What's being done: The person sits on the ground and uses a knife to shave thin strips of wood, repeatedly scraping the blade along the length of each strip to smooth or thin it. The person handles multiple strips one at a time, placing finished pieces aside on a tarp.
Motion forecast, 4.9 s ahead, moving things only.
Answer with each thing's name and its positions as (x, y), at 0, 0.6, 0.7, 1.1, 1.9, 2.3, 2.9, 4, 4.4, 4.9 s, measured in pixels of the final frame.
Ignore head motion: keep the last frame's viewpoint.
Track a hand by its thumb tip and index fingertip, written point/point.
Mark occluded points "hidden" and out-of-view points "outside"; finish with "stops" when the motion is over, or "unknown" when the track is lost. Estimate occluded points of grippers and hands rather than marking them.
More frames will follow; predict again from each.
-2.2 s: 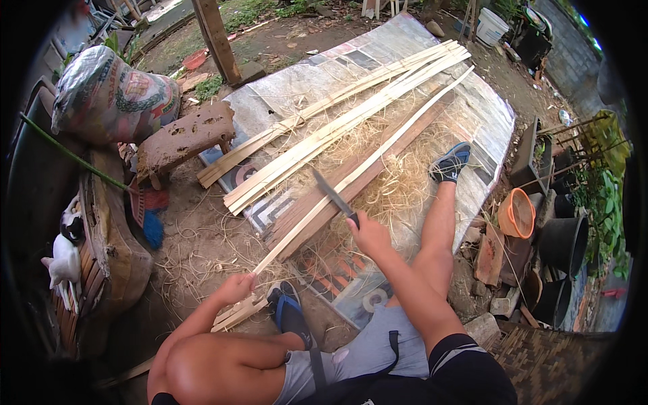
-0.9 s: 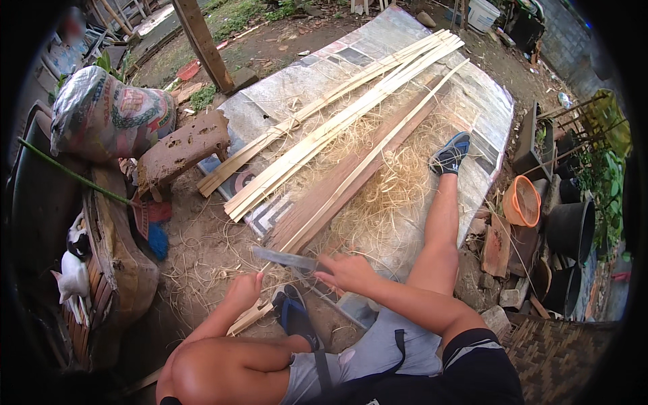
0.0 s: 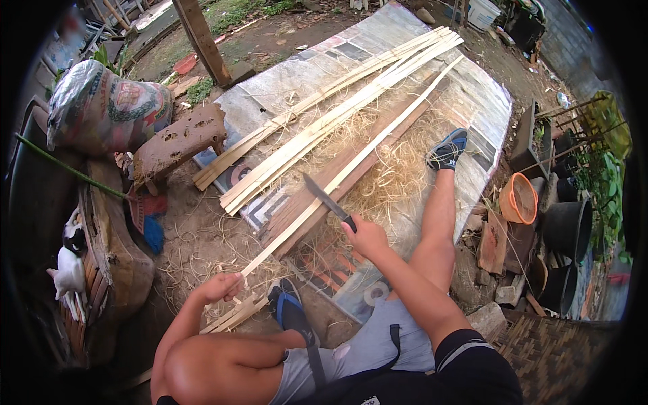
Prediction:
knife with black handle: (331, 204) (295, 252) (312, 225) (362, 178) (348, 193) (374, 181) (290, 255) (379, 170) (362, 178) (321, 219)
long thin pale wood strip: (318, 202) (324, 199) (320, 203) (319, 201) (310, 216) (305, 217) (306, 213) (298, 225) (281, 240) (300, 223)
left hand: (239, 274)/(241, 290) (270, 265)/(264, 268) (266, 268)/(259, 268) (253, 274)/(250, 279) (264, 268)/(256, 271) (255, 264)/(248, 271) (252, 263)/(249, 281) (242, 281)/(240, 293) (232, 254)/(234, 260) (262, 267)/(253, 273)
right hand: (338, 231)/(348, 226) (325, 252)/(336, 242) (327, 250)/(338, 238) (364, 204)/(374, 204) (355, 219)/(364, 217) (372, 207)/(382, 204) (326, 240)/(339, 231) (376, 195)/(387, 194) (366, 201)/(376, 201) (346, 235)/(357, 226)

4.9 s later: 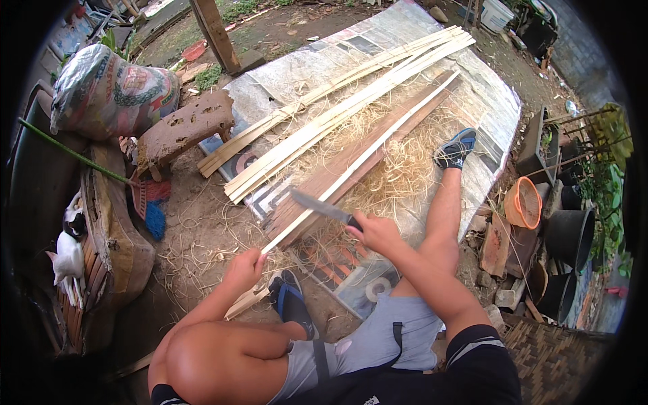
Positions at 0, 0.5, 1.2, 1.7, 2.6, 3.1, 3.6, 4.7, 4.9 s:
knife with black handle: (328, 210) (330, 202) (299, 230) (370, 172) (303, 232) (418, 152) (349, 184) (320, 205) (293, 235)
long thin pale wood strip: (307, 213) (310, 207) (301, 208) (298, 213) (289, 220) (281, 222) (290, 222) (284, 225) (277, 227)
left hand: (265, 256)/(256, 261) (257, 258)/(256, 274) (255, 254)/(253, 270) (250, 261)/(252, 271) (261, 249)/(253, 254) (238, 261)/(232, 265) (250, 254)/(246, 265) (260, 248)/(255, 258) (255, 253)/(250, 263)
right hand: (353, 228)/(364, 220) (344, 223)/(355, 219) (336, 237)/(347, 227) (366, 198)/(379, 199) (337, 236)/(349, 225) (413, 172)/(422, 180) (357, 210)/(370, 206) (327, 232)/(338, 223) (329, 236)/(340, 225)

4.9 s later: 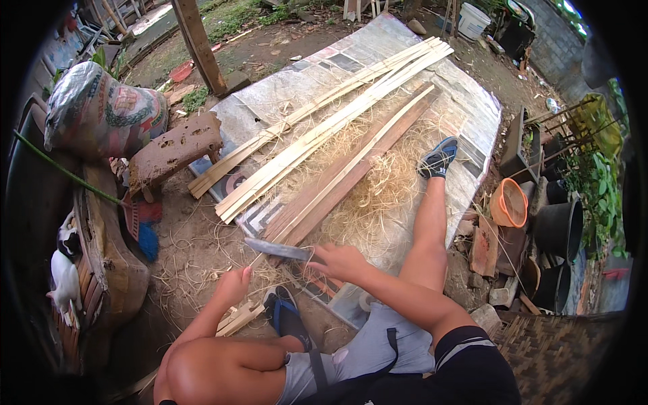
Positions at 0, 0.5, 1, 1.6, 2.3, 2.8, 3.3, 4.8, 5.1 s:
knife with black handle: (286, 251) (369, 177) (309, 221) (347, 195) (302, 239) (289, 252) (337, 203) stops
long thin pale wood strip: (269, 244) (266, 253) (265, 254) (266, 259) (263, 266) (259, 266) (259, 272) (236, 285) (245, 276)
left hand: (249, 270)/(245, 280) (232, 281)/(231, 296) (236, 283)/(235, 293) (242, 284)/(244, 292) (253, 279)/(245, 283) (250, 276)/(248, 286) (240, 285)/(241, 302) (225, 250)/(222, 260) (254, 278)/(245, 270)
right hand: (321, 250)/(330, 239) (369, 200)/(378, 201) (332, 232)/(342, 226) (351, 219)/(361, 214) (327, 259)/(333, 244) (325, 250)/(334, 239) (339, 234)/(347, 226) (342, 227)/(352, 222) (344, 226)/(353, 221)

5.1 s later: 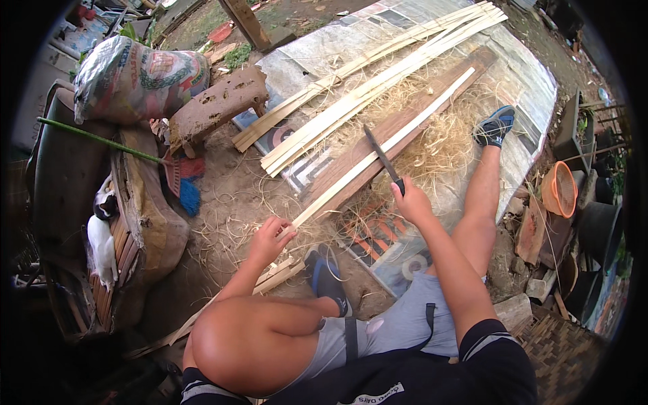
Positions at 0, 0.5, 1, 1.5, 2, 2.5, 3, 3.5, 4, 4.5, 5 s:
knife with black handle: (385, 160) (385, 161) (387, 162) (344, 195) (338, 209) (411, 143) (388, 158) (356, 186) (366, 183) (368, 174) (386, 161)
long thin pale wood strip: (287, 232) (276, 242) (291, 228) (303, 211) (300, 222) (290, 237) (295, 234) (292, 232) (281, 246) (272, 257) (255, 259)
left hand: (296, 234)/(288, 226) (278, 214)/(270, 216) (289, 228)/(282, 229) (304, 216)/(294, 217) (299, 225)/(293, 233) (286, 239)/(285, 253) (301, 233)/(293, 237) (300, 228)/(290, 231) (286, 244)/(277, 247) (275, 252)/(275, 265) (262, 252)/(261, 267)
right hand: (394, 186)/(404, 182) (394, 185)/(403, 182) (394, 186)/(403, 183) (373, 206)/(383, 197) (373, 210)/(384, 201) (414, 167)/(424, 170) (399, 182)/(409, 182) (371, 210)/(382, 197) (394, 192)/(405, 182) (388, 197)/(396, 189) (388, 191)/(398, 186)

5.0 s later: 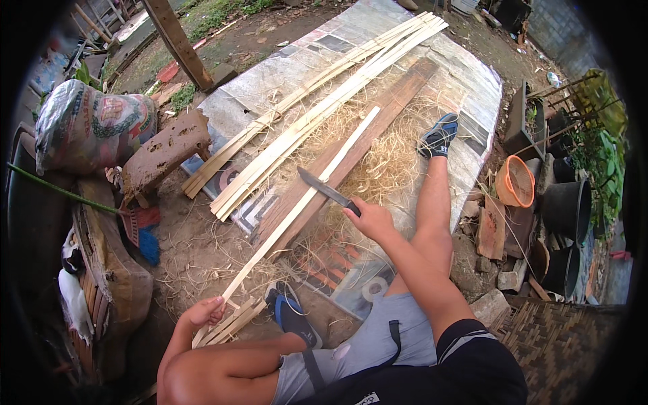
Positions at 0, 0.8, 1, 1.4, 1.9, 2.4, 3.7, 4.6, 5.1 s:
knife with black handle: (331, 192) (378, 164) (312, 215) (346, 175) (359, 168) (303, 239) (387, 166) (323, 202) (370, 164)
long thin pale wood strip: (220, 302) (240, 284) (246, 274) (241, 284) (237, 291) (230, 300) (236, 291) (246, 273) (243, 280)
left hand: (225, 294)/(226, 309) (250, 277)/(249, 283) (257, 270)/(248, 269) (253, 271)/(250, 278) (245, 276)/(247, 290) (234, 286)/(236, 303) (253, 272)/(254, 282) (261, 262)/(253, 267) (256, 268)/(250, 274)
right hand: (336, 221)/(346, 215) (373, 188)/(383, 188) (329, 231)/(340, 224) (351, 203)/(361, 201) (360, 194)/(370, 195) (338, 226)/(346, 216) (381, 189)/(390, 188) (339, 230)/(347, 217) (367, 190)/(377, 190)

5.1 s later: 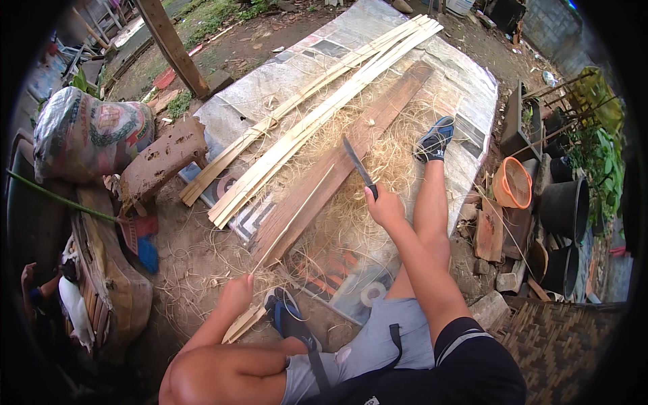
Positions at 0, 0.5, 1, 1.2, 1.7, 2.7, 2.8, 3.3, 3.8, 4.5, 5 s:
knife with black handle: (361, 170) (339, 180) (314, 220) (336, 199) (320, 201) (326, 211) (359, 197) (358, 206) (374, 204) (369, 202) (366, 199)
long thin pale wood strip: (240, 290) (236, 297) (233, 301) (230, 306) (240, 286) (231, 292) (234, 286) (226, 298) (212, 300) (221, 307) (206, 300)
left hand: (252, 277)/(247, 283) (247, 282)/(247, 294) (241, 284)/(244, 300) (242, 284)/(245, 297) (253, 270)/(249, 279) (243, 277)/(247, 295) (249, 269)/(250, 286) (242, 278)/(239, 291) (224, 286)/(218, 293) (214, 308)/(212, 315) (214, 291)/(209, 300)
right hand: (359, 196)/(369, 195) (349, 205)/(358, 204) (340, 223)/(349, 216) (351, 216)/(361, 208) (335, 224)/(343, 218) (342, 230)/(352, 225) (364, 220)/(373, 216) (368, 225)/(373, 220) (380, 224)/(384, 222) (374, 220)/(378, 221) (372, 218)/(376, 220)

